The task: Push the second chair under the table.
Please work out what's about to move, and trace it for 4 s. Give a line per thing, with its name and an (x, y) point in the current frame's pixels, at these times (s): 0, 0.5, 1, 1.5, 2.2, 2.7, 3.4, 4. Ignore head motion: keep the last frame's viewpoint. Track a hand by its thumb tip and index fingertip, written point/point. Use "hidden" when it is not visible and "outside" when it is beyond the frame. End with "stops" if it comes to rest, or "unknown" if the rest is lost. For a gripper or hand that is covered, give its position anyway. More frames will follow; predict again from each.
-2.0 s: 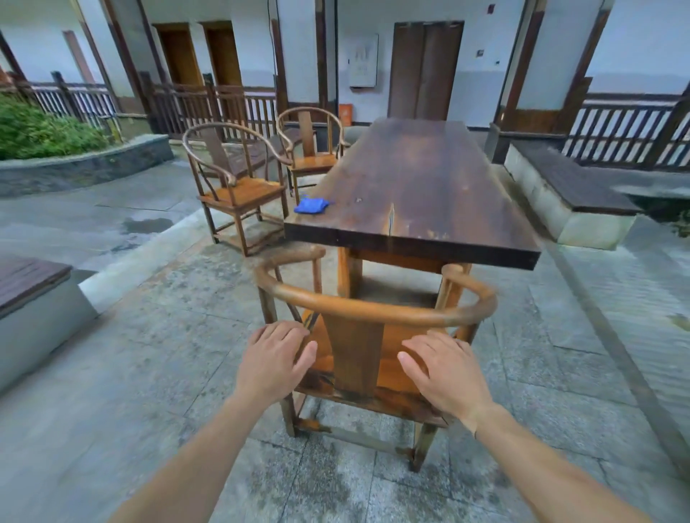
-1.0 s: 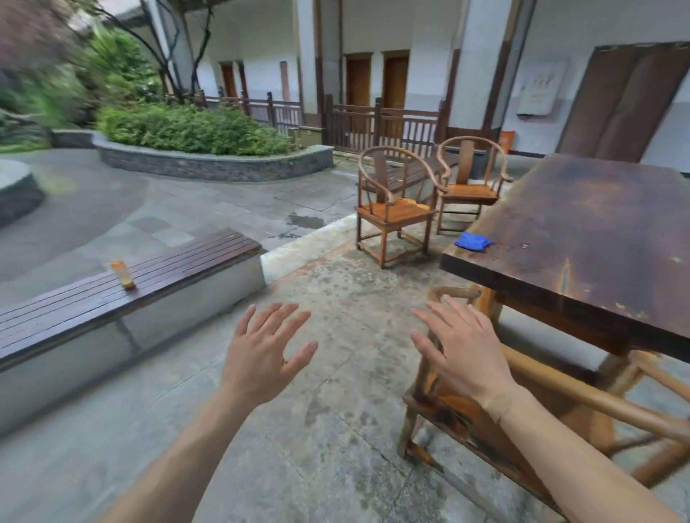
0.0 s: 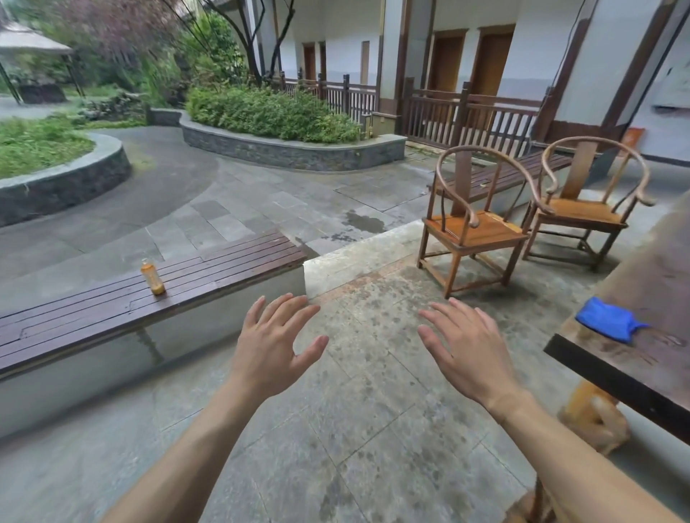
left hand: (322, 325)/(316, 305) (312, 213)/(311, 211) (340, 173)/(338, 175) (340, 154)/(337, 156) (347, 134)/(346, 135) (369, 123)/(368, 125) (394, 118)/(394, 120) (429, 117)/(430, 119)
right hand: (422, 321)/(419, 311) (379, 219)/(384, 219) (384, 177)/(387, 179) (374, 153)/(377, 155) (372, 137)/(375, 140) (390, 126)/(393, 129) (409, 121)/(413, 124) (439, 120)/(443, 123)

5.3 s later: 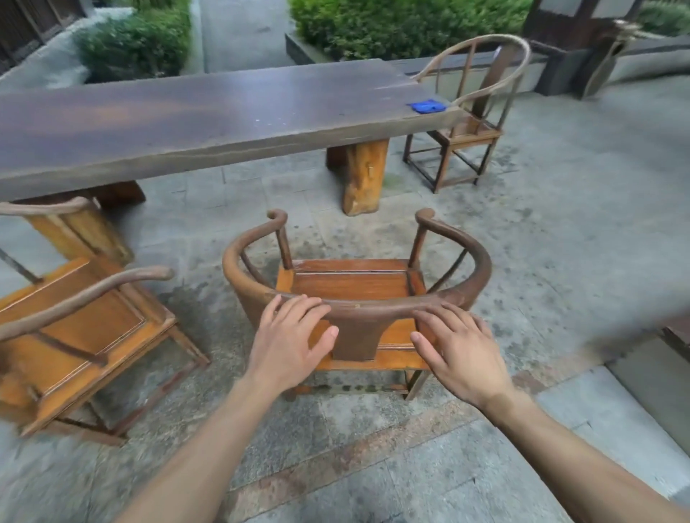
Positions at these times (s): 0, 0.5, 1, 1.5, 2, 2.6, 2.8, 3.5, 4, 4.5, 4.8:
wooden round-back armchair: (354, 297) (354, 297) (354, 318) (354, 321) (349, 322) (351, 277) (349, 264) (346, 248) (341, 241) stops
left hand: (331, 326)/(325, 310) (328, 353)/(323, 345) (326, 364)/(315, 354) (330, 365)/(315, 351) (333, 371)/(313, 353) (343, 314)/(321, 306) (343, 296)/(322, 291) (339, 282)/(320, 278) (334, 265)/(320, 258) (285, 237)/(271, 223) (248, 249)/(231, 226)
right hand: (417, 334)/(417, 319) (411, 356)/(411, 346) (384, 361)/(391, 353) (387, 357)/(392, 348) (388, 358)/(390, 350) (388, 298)/(390, 292) (385, 279)/(387, 275) (379, 268)/(382, 265) (375, 257)/(375, 257) (350, 228)/(347, 219) (329, 225)/(326, 209)

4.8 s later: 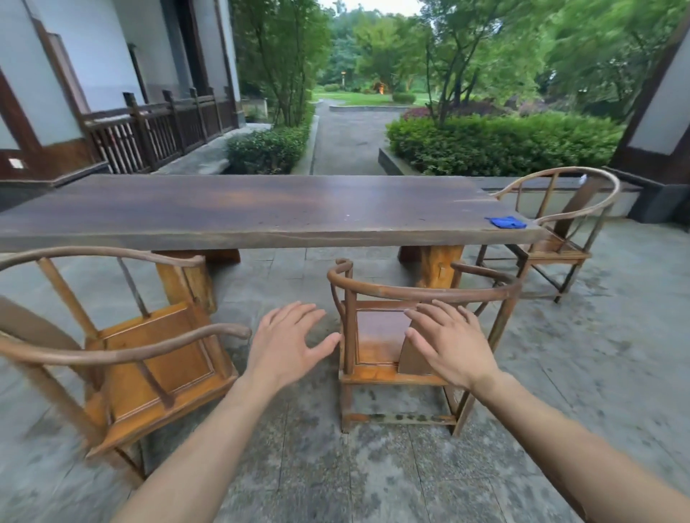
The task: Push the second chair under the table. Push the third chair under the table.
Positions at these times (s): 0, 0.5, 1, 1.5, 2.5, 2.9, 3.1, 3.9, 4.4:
left hand: (337, 334)/(323, 309) (227, 354)/(208, 324) (34, 431)/outside outside outside outside outside outside outside
right hand: (410, 327)/(406, 309) (314, 330)/(312, 311) (192, 357)/(189, 331) (150, 338)/(155, 316) (6, 267)/(4, 268) outside outside outside outside

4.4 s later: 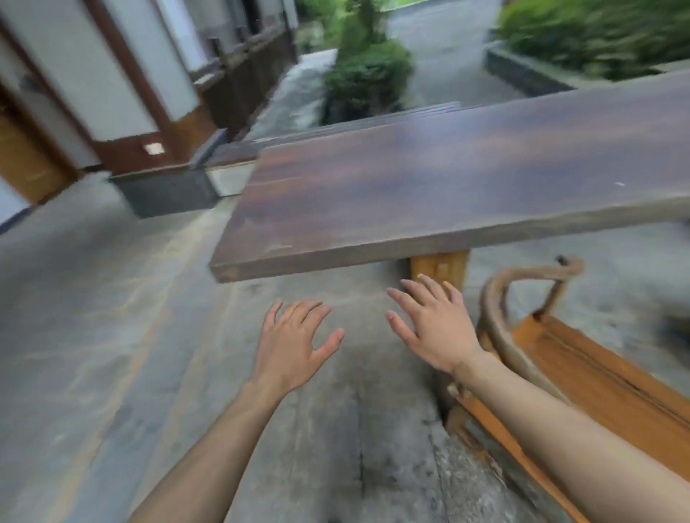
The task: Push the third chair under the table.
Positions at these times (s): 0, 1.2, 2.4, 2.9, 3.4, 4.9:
wooden round-back armchair: (598, 388) (598, 388) (593, 440) (583, 438) (603, 429) (683, 384)
left hand: (338, 331)/(327, 312) (518, 470)/(521, 438) (515, 446)/(511, 426) (513, 443)/(511, 425) (536, 435)/(530, 419) outside/(652, 436)
right hand: (393, 314)/(396, 297) outside outside/(613, 522) outside/(610, 520) (632, 518)/(636, 504) outside

